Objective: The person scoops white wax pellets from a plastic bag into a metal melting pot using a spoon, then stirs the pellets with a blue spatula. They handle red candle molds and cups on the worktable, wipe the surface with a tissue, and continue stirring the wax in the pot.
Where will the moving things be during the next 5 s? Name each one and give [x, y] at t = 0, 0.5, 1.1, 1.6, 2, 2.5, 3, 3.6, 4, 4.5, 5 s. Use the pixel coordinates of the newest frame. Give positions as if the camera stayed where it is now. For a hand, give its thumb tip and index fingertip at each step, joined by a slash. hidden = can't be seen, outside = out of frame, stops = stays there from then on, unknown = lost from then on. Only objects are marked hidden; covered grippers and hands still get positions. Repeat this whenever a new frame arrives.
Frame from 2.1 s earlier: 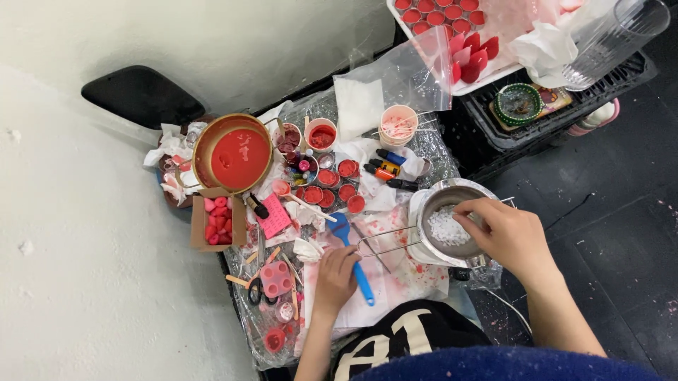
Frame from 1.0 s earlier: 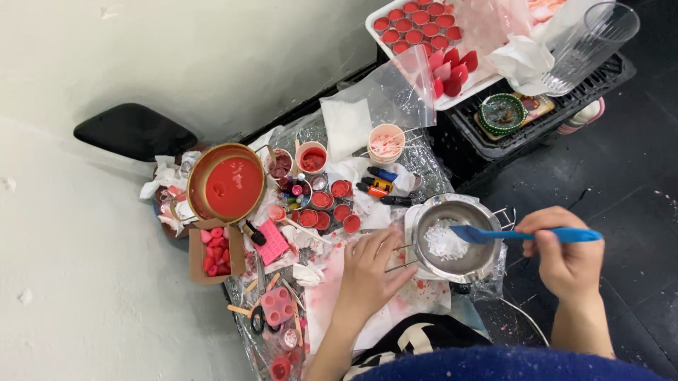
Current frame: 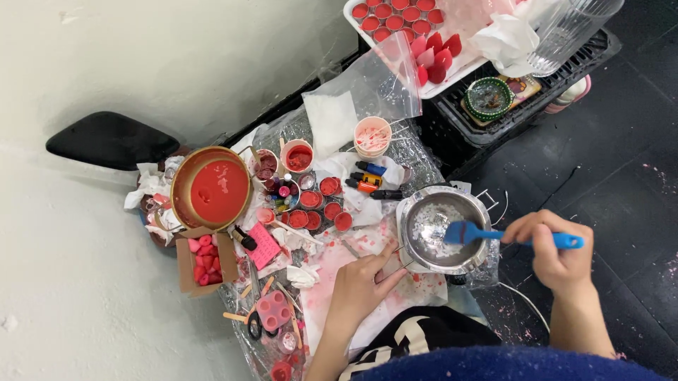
blue spatula: [509, 237] [497, 239] [484, 238] [493, 238] [486, 238] [479, 229] [489, 234] [485, 228] [485, 213] [489, 218] [489, 218]
right hand: [534, 229]/[519, 243] [510, 230]/[501, 246] [469, 260]/[483, 242] [507, 212]/[497, 215] [500, 238]/[489, 244] [497, 216]/[489, 234] [488, 222]/[486, 241] [487, 214]/[490, 239] [499, 196]/[491, 205] [515, 240]/[528, 230] [455, 287]/[474, 292]

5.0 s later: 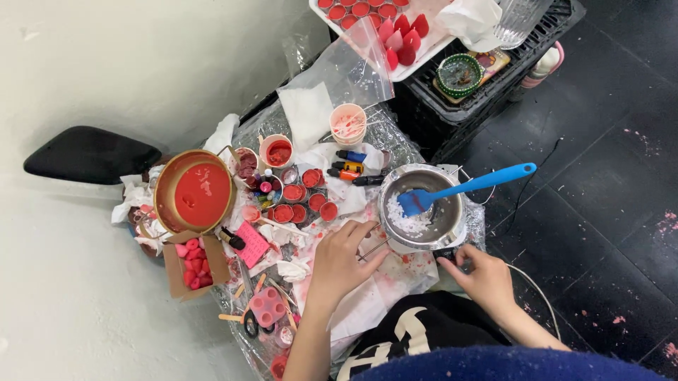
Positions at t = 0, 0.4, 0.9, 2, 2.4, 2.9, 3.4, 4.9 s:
blue spatula: [466, 187] [466, 187] [466, 187] [466, 187] [466, 187] [468, 195] [447, 206] [448, 211]
right hand: [442, 262]/[461, 265] [453, 259]/[465, 266] [441, 264]/[458, 265] [453, 256]/[445, 264] [494, 231]/[489, 209] [496, 196]/[480, 189] [495, 207]/[463, 207] [464, 207]/[461, 213]

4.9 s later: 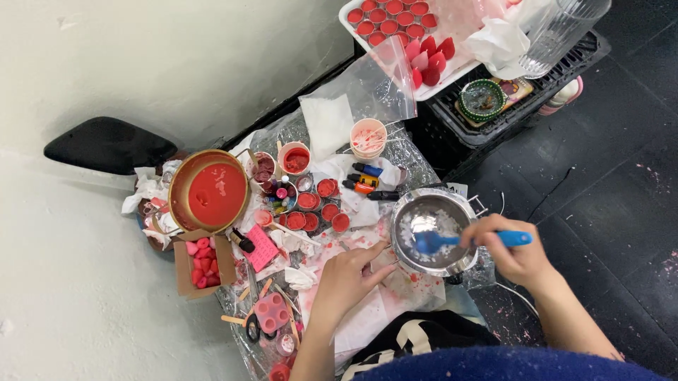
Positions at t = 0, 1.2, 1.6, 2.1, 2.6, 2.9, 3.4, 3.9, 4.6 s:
blue spatula: [470, 240] [484, 231] [467, 225] [474, 219] [469, 234] stops
steel melting pot: [433, 231] [430, 233] [430, 233] [434, 234] [433, 234] [425, 248] stops
left hand: [393, 270]/[386, 239] [390, 273]/[382, 243] [389, 273]/[383, 243] [392, 273]/[385, 245] [395, 276]/[384, 239] [403, 257]/[386, 215] [396, 224]/[389, 188] [423, 134]/[424, 99] [453, 109]/[438, 59]
right hand: [482, 234]/[477, 239] [486, 221]/[482, 235] [484, 213]/[474, 216] [491, 195]/[484, 205] [524, 207]/[562, 186] [524, 204]/[563, 186] [503, 206]/[502, 195] [485, 95]/[487, 71] [461, 47]/[471, 44]

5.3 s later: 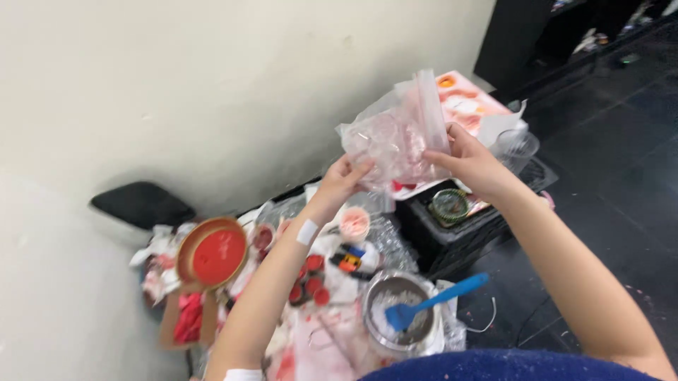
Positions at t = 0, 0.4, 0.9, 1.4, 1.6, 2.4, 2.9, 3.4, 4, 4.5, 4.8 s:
steel melting pot: [402, 310] [402, 310] [402, 310] [402, 310] [402, 310] [402, 310] [402, 310] [402, 310] [402, 310] [403, 285] [404, 282]
zip bag of clear cups: [394, 135] [283, 263] [281, 343] [293, 360] outside [284, 368] [286, 368] [293, 354] [270, 352] [270, 324] [277, 323]
crumpled white tissue: [278, 320] [278, 320] [278, 320] [278, 320] [262, 322] [254, 324] [239, 273] [237, 281] stops
left hand: [369, 160]/[369, 159] [255, 284]/[253, 265] [286, 345]/[269, 322] [293, 350]/[284, 329] [272, 331]/[264, 308] [254, 324]/[247, 321] [252, 282]/[254, 272] [278, 364]/[281, 333] outside [340, 293]/[346, 265] [345, 280]/[351, 257]
right hand: [426, 153]/[423, 133] [351, 270]/[350, 268] [302, 368]/[305, 358] outside/[310, 377] [313, 376]/[317, 368] [316, 372]/[310, 360] [315, 367]/[313, 359] [313, 365]/[306, 351] [289, 337]/[289, 344] [310, 311]/[304, 306] [311, 331]/[309, 335]

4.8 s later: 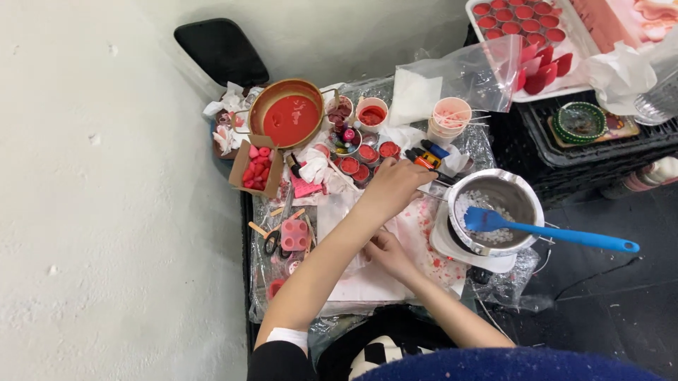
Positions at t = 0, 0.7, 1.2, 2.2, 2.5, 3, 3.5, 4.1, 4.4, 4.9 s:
zip bag of clear cups: [335, 222] [341, 231] [348, 218] [355, 239] [353, 240] [369, 225] [335, 232] [344, 234] [339, 235] [346, 243]
left hand: [420, 199]/[434, 177] [396, 193]/[417, 165] [363, 231]/[345, 244] [357, 245]/[357, 259] [331, 248]/[338, 256] [320, 235]/[315, 221] [303, 237]/[292, 227] [320, 233]/[298, 215] [309, 229]/[286, 213] [313, 230]/[297, 216]
right hand: [362, 241]/[359, 245] [363, 242]/[359, 241] [363, 238]/[358, 236] [362, 235]/[362, 247] [375, 219]/[366, 223] [385, 207]/[386, 180] [370, 233]/[375, 218] [376, 225]/[361, 226] [397, 221]/[385, 230] [354, 263]/[351, 218]

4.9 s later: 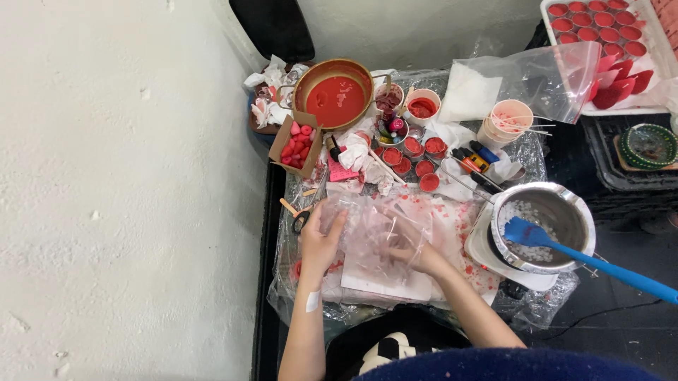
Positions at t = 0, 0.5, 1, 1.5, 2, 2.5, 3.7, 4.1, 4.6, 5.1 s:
zip bag of clear cups: [375, 233] [373, 231] [365, 226] [332, 217] [314, 215] [308, 212] [331, 209] [337, 203] [368, 183] [437, 117]
clear tealight cup: hidden hidden hidden [408, 221] [393, 230] [404, 226] hidden hidden [406, 241] [406, 241]
clear tealight cup: hidden hidden hidden [392, 218] [381, 221] [380, 232] stops
left hand: [345, 214]/[330, 198] [344, 214]/[333, 197] [328, 211]/[318, 195] [298, 209]/[286, 198] [276, 209]/[273, 198] [268, 210]/[268, 201] [290, 209]/[289, 197] [299, 209]/[286, 194] [335, 217]/[314, 192] [394, 161]/[362, 122]
right hand: [379, 254]/[382, 209] [378, 245]/[372, 218] [389, 245]/[386, 234] [408, 223]/[412, 221] [395, 246]/[389, 227] [398, 239]/[406, 215] [381, 225]/[378, 205] [389, 217]/[386, 212] [417, 198]/[415, 193] [504, 129]/[512, 107]

